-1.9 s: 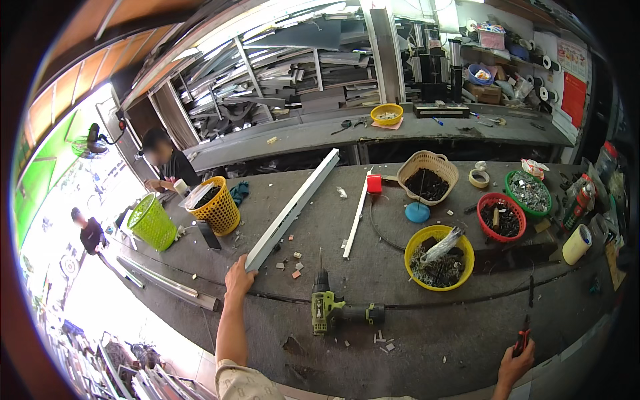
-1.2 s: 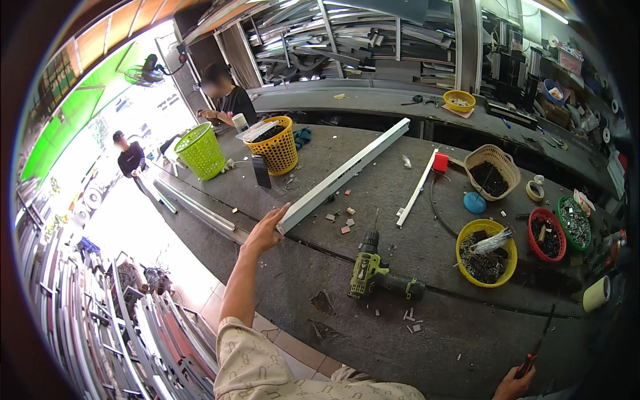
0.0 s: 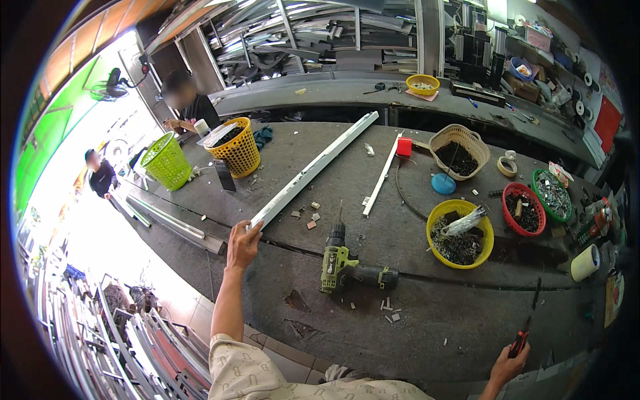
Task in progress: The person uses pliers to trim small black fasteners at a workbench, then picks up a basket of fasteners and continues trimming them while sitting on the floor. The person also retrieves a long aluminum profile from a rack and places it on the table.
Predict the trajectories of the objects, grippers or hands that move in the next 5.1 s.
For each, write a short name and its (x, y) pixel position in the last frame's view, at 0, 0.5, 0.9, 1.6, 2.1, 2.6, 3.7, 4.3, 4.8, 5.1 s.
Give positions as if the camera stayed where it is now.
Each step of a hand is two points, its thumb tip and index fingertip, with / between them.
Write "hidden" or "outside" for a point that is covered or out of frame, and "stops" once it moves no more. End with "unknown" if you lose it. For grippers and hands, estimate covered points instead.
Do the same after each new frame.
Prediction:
long white aluminum profile: (313, 167) (311, 168) (299, 163) stops
orange-and-black pliers: (520, 341) (520, 340) (519, 341) (520, 337) (499, 330) (496, 333) (537, 289) (541, 275) (527, 304) (524, 312)
dark flat strip with thin wire loop: (536, 293) (536, 293) (536, 293) (536, 293) (536, 293) (536, 293) (536, 293) (531, 293) (517, 327) (501, 323)
left hand: (259, 235)/(261, 221) (254, 229)/(245, 212) (249, 229)/(239, 212) (296, 280)/(289, 261) (381, 340)/(381, 324) (390, 347)/(384, 337) (384, 346)/(383, 336) (428, 345)/(426, 333) (517, 332)/(510, 317) (499, 325)/(497, 319)
right hand: (512, 349)/(525, 342) (513, 348)/(527, 340) (509, 348)/(522, 339) (511, 343)/(521, 337) (492, 342)/(509, 324) (490, 347)/(505, 327) (532, 301)/(537, 299) (531, 290)/(528, 293) (520, 320)/(513, 326) (521, 324)/(513, 333)

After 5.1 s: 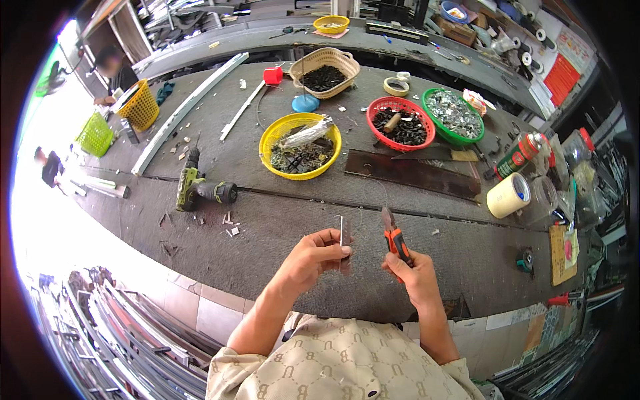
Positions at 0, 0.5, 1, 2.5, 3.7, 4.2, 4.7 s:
orange-and-black pliers: (395, 239) (384, 250) (383, 257) (387, 245) (397, 228) (402, 220) (401, 219)
dark flat strip with thin wire loop: (345, 245) (339, 224) (341, 218) (352, 239) (369, 218) (379, 214) (378, 213)
left hand: (347, 248)/(350, 241) (335, 222)/(336, 223) (343, 220)/(342, 217) (355, 242)/(357, 226) (372, 223)/(375, 210) (380, 216)/(383, 206) (378, 213)/(383, 205)
right hand: (389, 254)/(386, 265) (377, 272)/(371, 267) (388, 276)/(380, 272) (390, 266)/(388, 262) (393, 238)/(391, 242) (384, 230)/(403, 248) (395, 238)/(408, 246)

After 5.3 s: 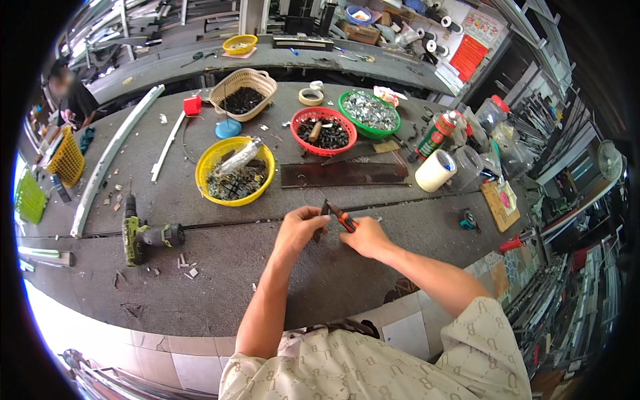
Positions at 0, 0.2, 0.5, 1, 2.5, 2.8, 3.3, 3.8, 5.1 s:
orange-and-black pliers: (344, 219) (347, 229) (350, 234) (351, 231) (352, 224) (348, 226) (349, 225) (348, 226) (343, 225)
dark flat strip with thin wire loop: (321, 221) (321, 231) (325, 235) (322, 232) stops
right hand: (342, 237)/(354, 239) (343, 244)/(357, 248) (347, 250)/(360, 254) (345, 242)/(356, 247) (349, 233)/(358, 236) (345, 236)/(348, 241) (344, 235)/(345, 241) (342, 235)/(346, 244) (328, 241)/(350, 247)

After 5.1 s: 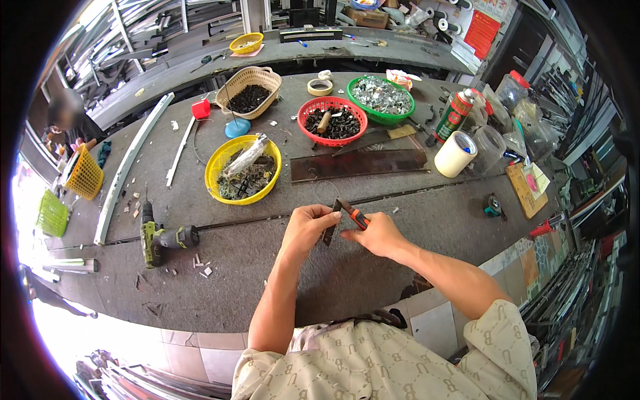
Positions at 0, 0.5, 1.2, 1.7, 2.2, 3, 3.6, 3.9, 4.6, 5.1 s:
orange-and-black pliers: (357, 217) (370, 211) (376, 217) (372, 221) stops
right hand: (342, 235)/(366, 240) (360, 222)/(371, 230) (368, 227)/(377, 228) (363, 231)/(374, 238) (362, 231)/(374, 240) (360, 231)/(370, 239) stops

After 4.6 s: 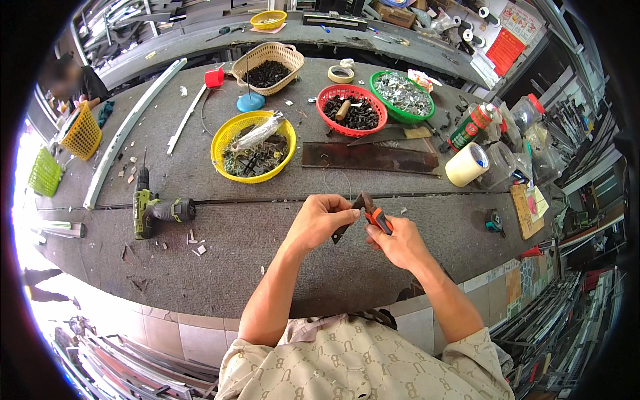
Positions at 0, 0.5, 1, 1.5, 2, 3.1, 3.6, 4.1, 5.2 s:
orange-and-black pliers: (376, 217) (376, 216) (374, 215) (366, 209) (361, 208) (378, 225) (379, 242) (378, 243) (390, 226)
dark flat strip with thin wire loop: (347, 219) (347, 218) (346, 217) (343, 214) (338, 213) (349, 230) (344, 251) (345, 249) (333, 250)
left hand: (357, 214)/(352, 217) (356, 213)/(352, 217) (356, 210)/(351, 215) (351, 206)/(347, 210) (346, 204)/(342, 210) (360, 222)/(353, 225) (352, 247)/(348, 249) (353, 243)/(350, 244) (329, 246)/(339, 249)
right hand: (368, 228)/(372, 234) (368, 228)/(372, 235) (364, 224)/(373, 236) (346, 226)/(363, 227) (360, 225)/(368, 230) (373, 234)/(383, 232) (373, 255)/(383, 249) (373, 256)/(383, 256) (385, 238)/(397, 228)

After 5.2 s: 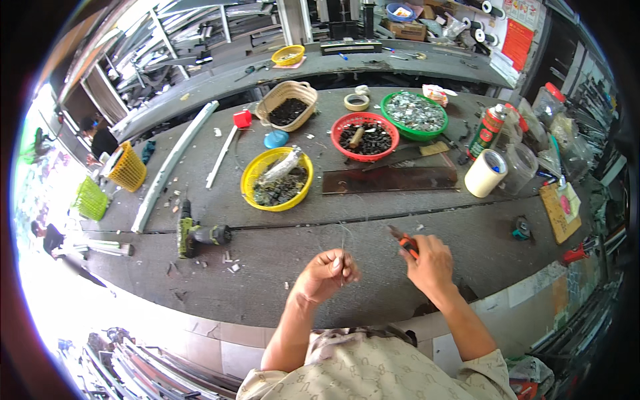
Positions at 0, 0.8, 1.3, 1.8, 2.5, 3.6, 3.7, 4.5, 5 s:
orange-and-black pliers: (407, 243) (402, 246) (402, 245) (403, 247) (414, 243) (282, 275) (280, 274) (266, 267) (257, 263)
dark flat strip with thin wire loop: (342, 266) (337, 235) (349, 174) (362, 182) hidden hidden hidden hidden hidden
left hand: (337, 262)/(347, 265) (341, 233)/(340, 233) (349, 182)/(341, 157) (316, 258)/(314, 244) (315, 281)/(310, 270) (243, 245)/(249, 241) (244, 246)/(250, 241) (244, 251)/(248, 249) (240, 249)/(249, 241)
right hand: (403, 255)/(415, 245) (395, 256)/(414, 242) (394, 255)/(413, 241) (395, 255)/(413, 240) (404, 252)/(420, 235) (279, 289)/(284, 287) (277, 287)/(282, 284) (265, 278)/(270, 269) (243, 276)/(264, 272)

